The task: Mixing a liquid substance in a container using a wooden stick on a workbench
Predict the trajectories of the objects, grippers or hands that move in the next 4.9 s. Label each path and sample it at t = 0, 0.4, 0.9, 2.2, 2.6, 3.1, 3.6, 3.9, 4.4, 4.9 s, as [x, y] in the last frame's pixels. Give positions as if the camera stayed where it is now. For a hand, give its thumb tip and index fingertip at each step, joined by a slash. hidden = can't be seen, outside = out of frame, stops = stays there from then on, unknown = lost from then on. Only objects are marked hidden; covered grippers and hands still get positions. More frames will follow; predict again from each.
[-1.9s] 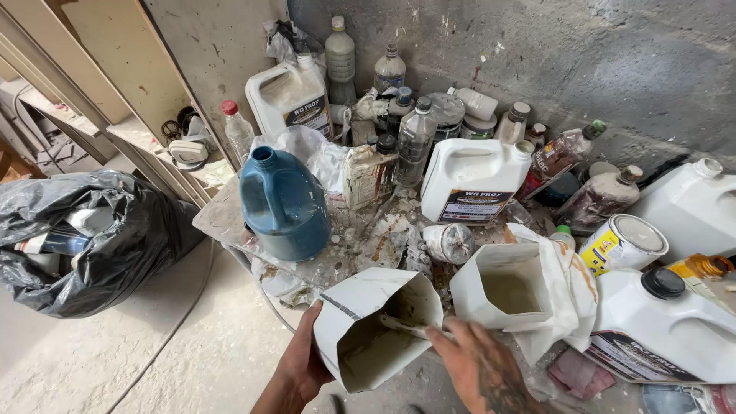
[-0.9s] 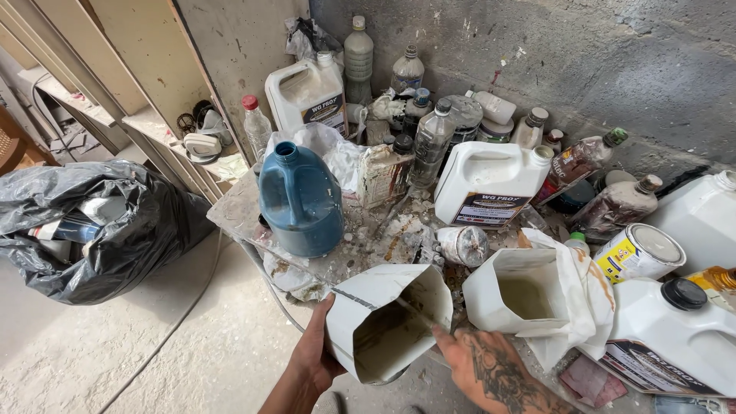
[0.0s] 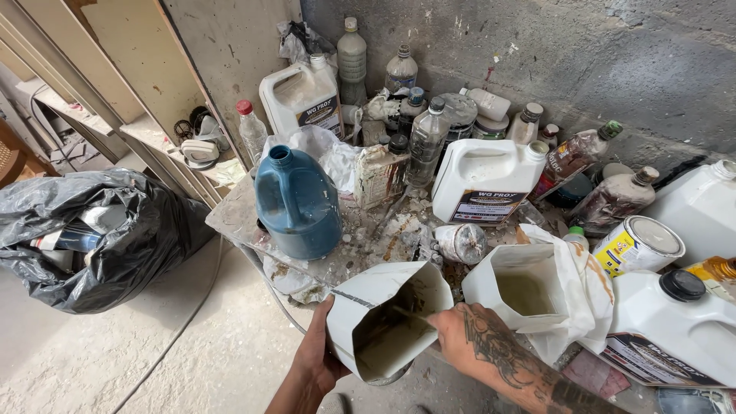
wooden stirring stick: [414, 316] [395, 332] [397, 304] [388, 330] [424, 331] [425, 322] [412, 342] [392, 349] [394, 344] [399, 324]
left hand: [331, 296]/[349, 314] [330, 292]/[354, 307] [331, 288]/[355, 305] [328, 282]/[352, 303] [333, 282]/[348, 294] [340, 285]/[351, 306] [342, 284]/[351, 300] [337, 286]/[348, 303] [332, 288]/[345, 306] [330, 290]/[345, 308]
right hand: [447, 338]/[450, 340] [443, 353]/[414, 348] [418, 318]/[400, 310] [425, 339]/[412, 332] [465, 353]/[453, 348] [467, 350]/[444, 339] [444, 364]/[429, 345] [436, 383]/[411, 354] [445, 383]/[410, 351] [420, 339]/[409, 331]

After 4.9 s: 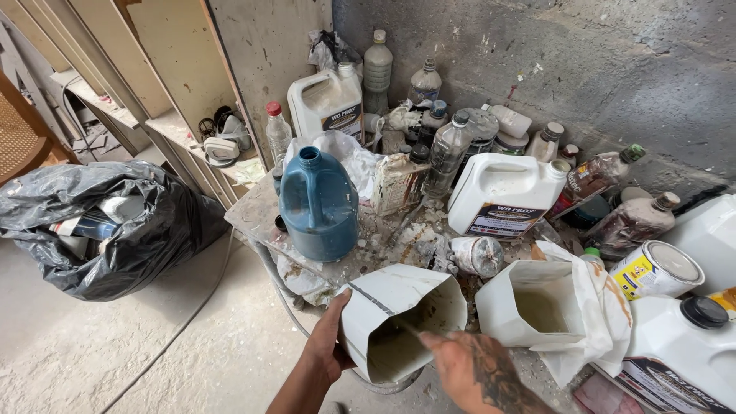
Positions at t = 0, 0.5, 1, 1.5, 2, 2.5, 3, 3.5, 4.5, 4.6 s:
wooden stirring stick: [412, 330] [413, 329] [393, 339] [420, 318] [394, 332] [412, 312] [417, 319] [399, 309] [398, 330] [415, 313]
right hand: [433, 346]/[421, 338] [445, 347]/[424, 336] [430, 358]/[405, 342] [443, 348]/[428, 324] [429, 365]/[411, 341] [432, 331]/[423, 318] [446, 341]/[421, 314] [411, 328]/[412, 318] [432, 345]/[417, 341] [441, 328]/[419, 306]

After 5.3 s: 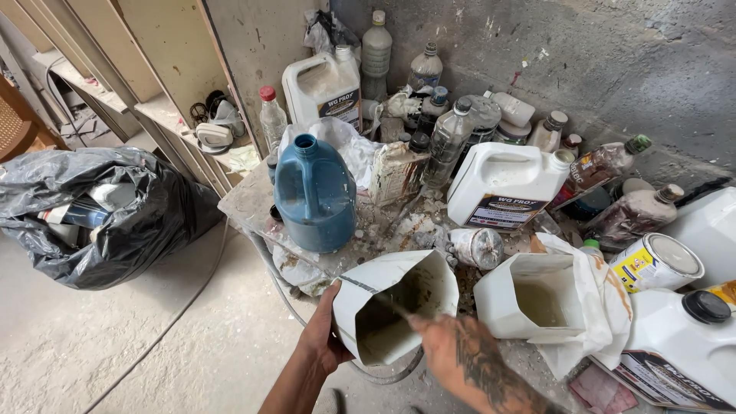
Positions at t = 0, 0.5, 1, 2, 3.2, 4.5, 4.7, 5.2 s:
white cut-open plastic container with dark stripe: [394, 307] [395, 308] [393, 309] [394, 308] [394, 311] [393, 297] [391, 295] [383, 271]
wooden stirring stick: [396, 307] [417, 294] [407, 319] [412, 322] [406, 307] [413, 312] [416, 299] [402, 275]
left hand: [337, 282]/[358, 303] [336, 282]/[357, 302] [335, 283]/[358, 301] [337, 281]/[357, 303] [335, 283]/[357, 301] [335, 274]/[370, 289] [327, 275]/[358, 288] [372, 328]/[334, 261]
right hand: [416, 326]/[416, 333] [432, 308]/[430, 313] [435, 332]/[422, 328] [438, 329]/[435, 335] [422, 321]/[419, 327] [433, 326]/[438, 320] [439, 326]/[430, 300] [421, 283]/[423, 276]

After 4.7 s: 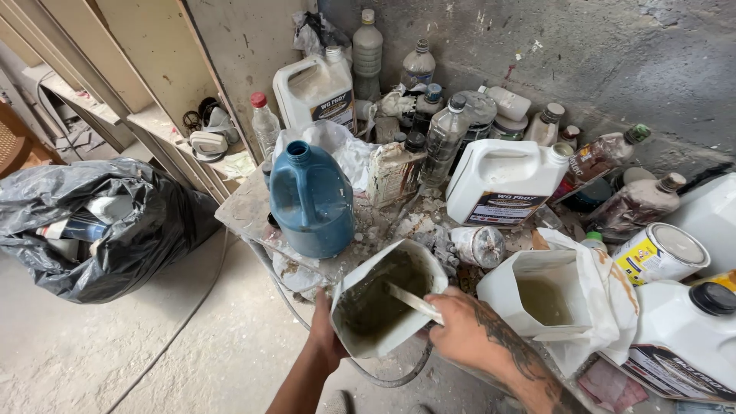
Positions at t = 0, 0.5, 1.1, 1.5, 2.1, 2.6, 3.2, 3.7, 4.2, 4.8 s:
white cut-open plastic container with dark stripe: [389, 299] [378, 275] [403, 298] [402, 305] [402, 303] [403, 299] [404, 302] [403, 298] [404, 303] [404, 304]
wooden stirring stick: [414, 301] [399, 279] [396, 330] [426, 329] [400, 341] [413, 312] [410, 324] [406, 318] [405, 334] [389, 351]
left hand: [322, 282]/[356, 293] [370, 334]/[329, 267] [384, 353]/[360, 304] [393, 357]/[362, 318] [394, 355]/[358, 305] [390, 356]/[365, 305] [392, 353]/[368, 308] stops
right hand: [438, 328]/[428, 302] [418, 286]/[419, 278] [399, 329]/[397, 320] [425, 338]/[424, 327] [401, 354]/[398, 343] [406, 320]/[407, 317] [406, 340]/[402, 326] [403, 337]/[400, 323] [398, 351]/[399, 338] [384, 352]/[380, 339]

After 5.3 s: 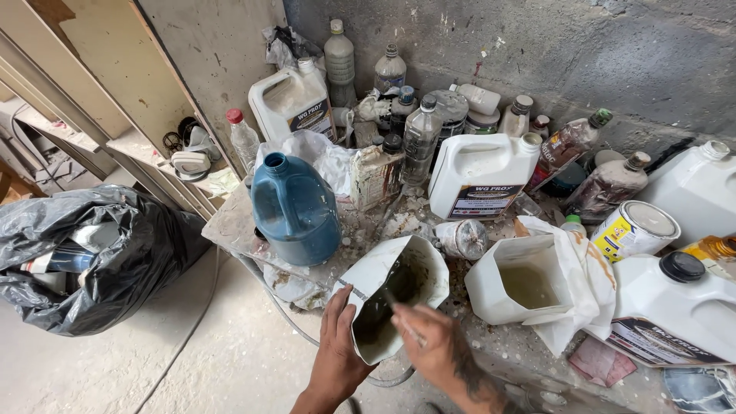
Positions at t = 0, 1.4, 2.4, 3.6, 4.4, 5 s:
white cut-open plastic container with dark stripe: [396, 297] [395, 293] [394, 292] [389, 288] [385, 284] [391, 289]
wooden stirring stick: [403, 316] [396, 332] [418, 296] [394, 288] [392, 273] [400, 310]
right hand: [398, 323]/[394, 309] [389, 336]/[386, 324] [415, 309]/[417, 297] [390, 303]/[388, 296] [387, 283]/[388, 273] [393, 317]/[388, 303]

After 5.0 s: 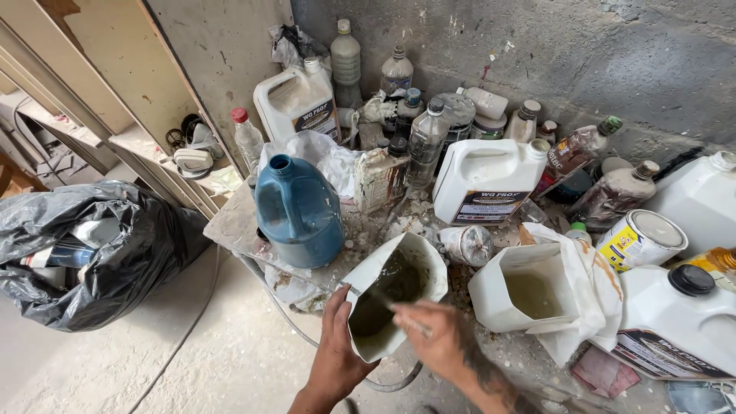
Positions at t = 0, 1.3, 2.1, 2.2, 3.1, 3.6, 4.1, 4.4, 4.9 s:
wooden stirring stick: [404, 316] [412, 318] [402, 339] [414, 316] [409, 326] [390, 332] [411, 314] [415, 315] [393, 319]
right hand: [397, 323]/[392, 309] [404, 324]/[403, 311] [402, 348]/[395, 337] [410, 324]/[405, 307] [405, 333]/[402, 327] [391, 344]/[385, 332] [408, 327]/[406, 310] [415, 323]/[408, 315] [394, 339]/[394, 341]

